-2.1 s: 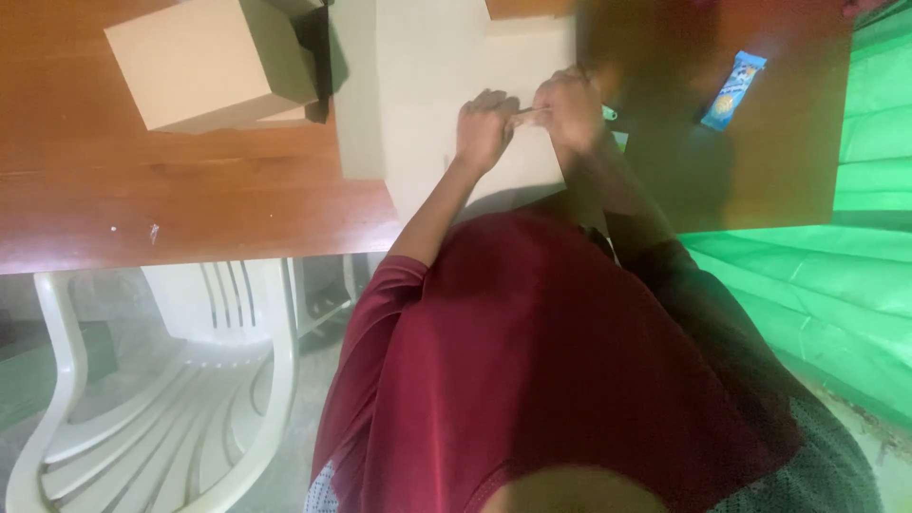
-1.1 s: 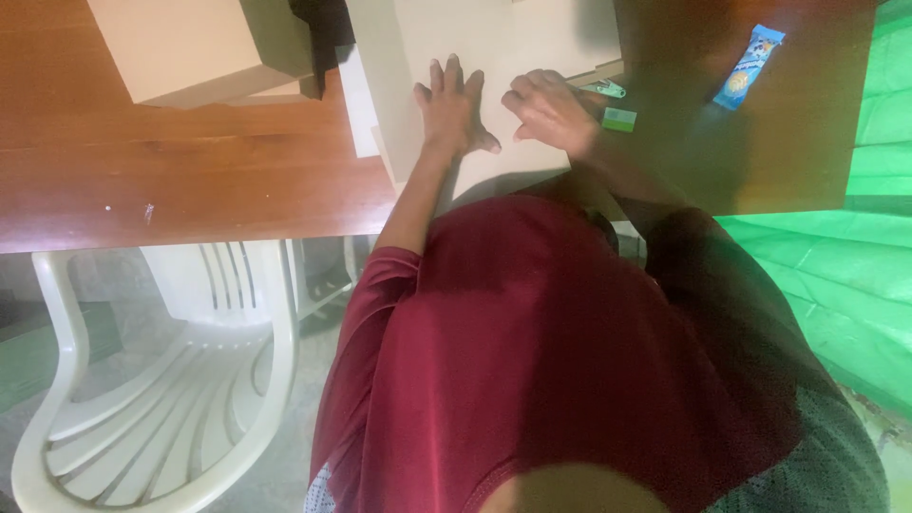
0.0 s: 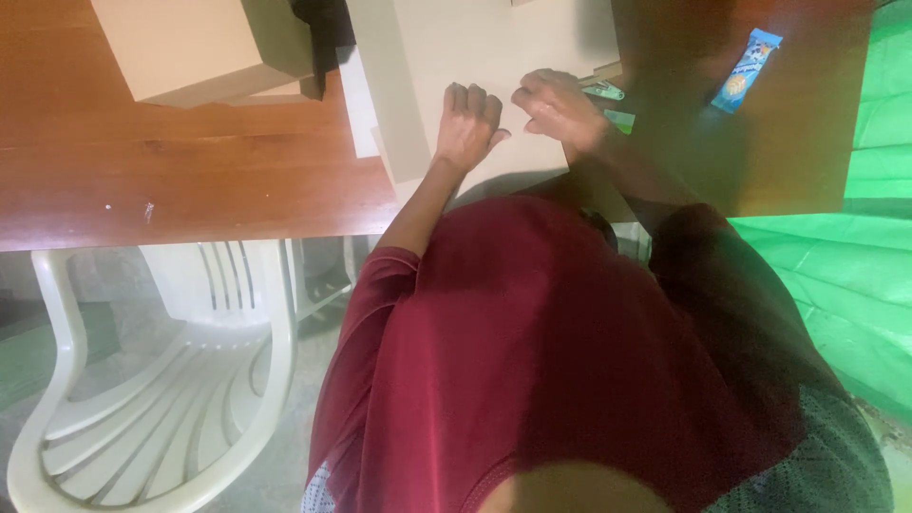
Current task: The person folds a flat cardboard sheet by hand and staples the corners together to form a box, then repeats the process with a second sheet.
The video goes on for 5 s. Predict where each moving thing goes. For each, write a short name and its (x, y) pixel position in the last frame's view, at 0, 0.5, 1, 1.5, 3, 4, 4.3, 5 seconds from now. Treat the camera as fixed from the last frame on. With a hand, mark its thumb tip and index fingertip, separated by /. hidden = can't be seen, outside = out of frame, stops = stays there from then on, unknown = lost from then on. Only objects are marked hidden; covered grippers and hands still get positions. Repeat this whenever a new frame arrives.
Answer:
flat die-cut cardboard sheet: (487, 60) (487, 58) (488, 56) (487, 52) (478, 71) (473, 67) (474, 62) (461, 61)
left hand: (506, 137)/(486, 111) (493, 126)/(492, 118) (503, 129)/(492, 111) (498, 108)/(484, 88) (501, 139)/(483, 72) (498, 134)/(481, 65) (499, 130)/(481, 64) (402, 93)/(347, 60)
right hand: (529, 124)/(521, 104) (526, 129)/(522, 106) (530, 104)/(525, 97) (523, 93)/(520, 76) (504, 33)/outside (490, 29)/(477, 25) (497, 57)/(487, 46) (466, 163)/(442, 105)

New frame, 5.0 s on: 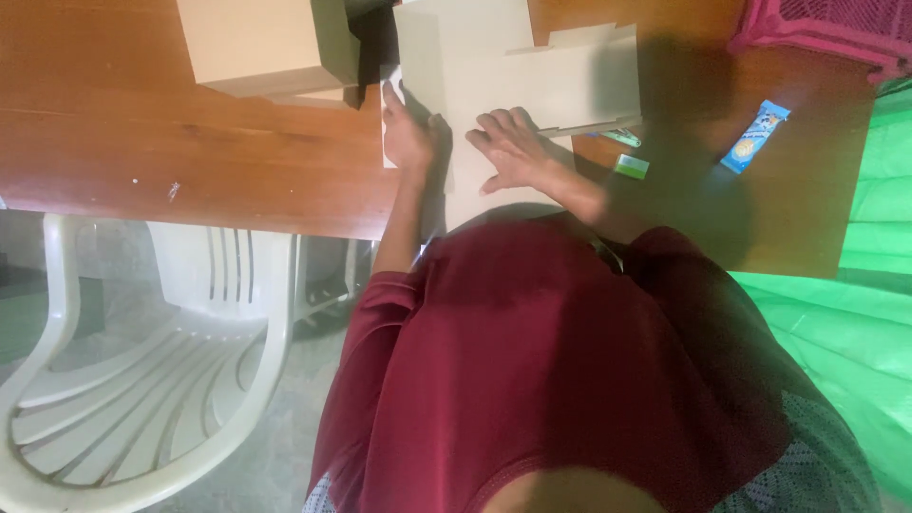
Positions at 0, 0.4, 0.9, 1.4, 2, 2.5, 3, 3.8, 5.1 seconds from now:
flat die-cut cardboard sheet: (494, 97) (493, 102) (496, 98) (498, 79) (505, 80) (505, 84) (500, 80) stops
left hand: (435, 120)/(387, 83) (430, 126)/(411, 116) (434, 131)/(413, 125) (455, 138)/(407, 114) (472, 124)/(436, 95) (469, 123)/(433, 95) (462, 121)/(450, 70) (484, 121)/(468, 80) (488, 124)/(475, 84)
right hand: (486, 191)/(471, 135) (496, 191)/(473, 145) (485, 143)/(485, 138) (485, 116)/(496, 112) (493, 111)/(507, 80) (494, 115)/(511, 75) (494, 114)/(517, 75) (477, 47)/outside (491, 16)/(477, 14)

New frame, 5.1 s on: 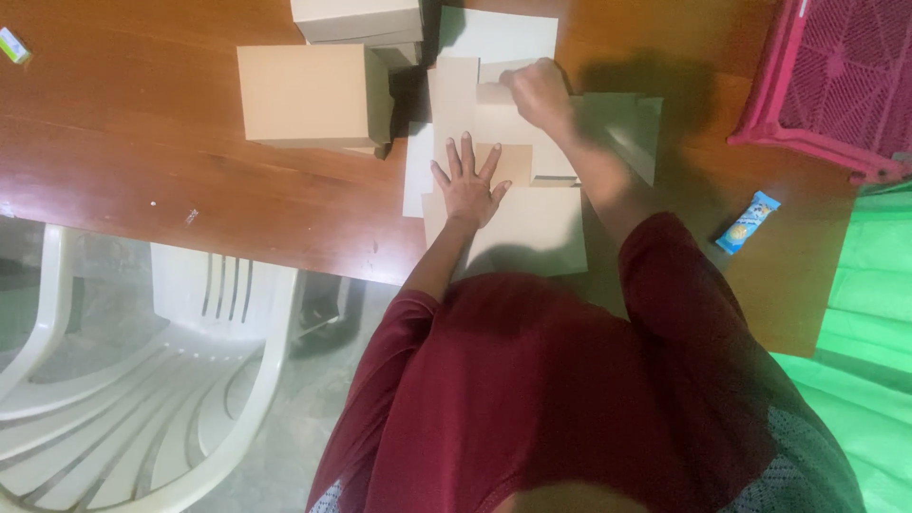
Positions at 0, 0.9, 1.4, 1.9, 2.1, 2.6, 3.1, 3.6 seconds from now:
left hand: (507, 183)/(498, 145) (488, 179)/(458, 146) (457, 159)/(450, 155) (451, 162)/(452, 160) (451, 162)/(455, 160) (451, 166)/(457, 167) (453, 152)/(458, 162) (466, 167)/(464, 163)
right hand: (519, 87)/(507, 84) (496, 160)/(499, 127) (495, 168)/(494, 130) (485, 212)/(488, 150) (487, 232)/(476, 162) (483, 184)/(486, 183) (480, 148)/(495, 151) (476, 149)/(493, 150)

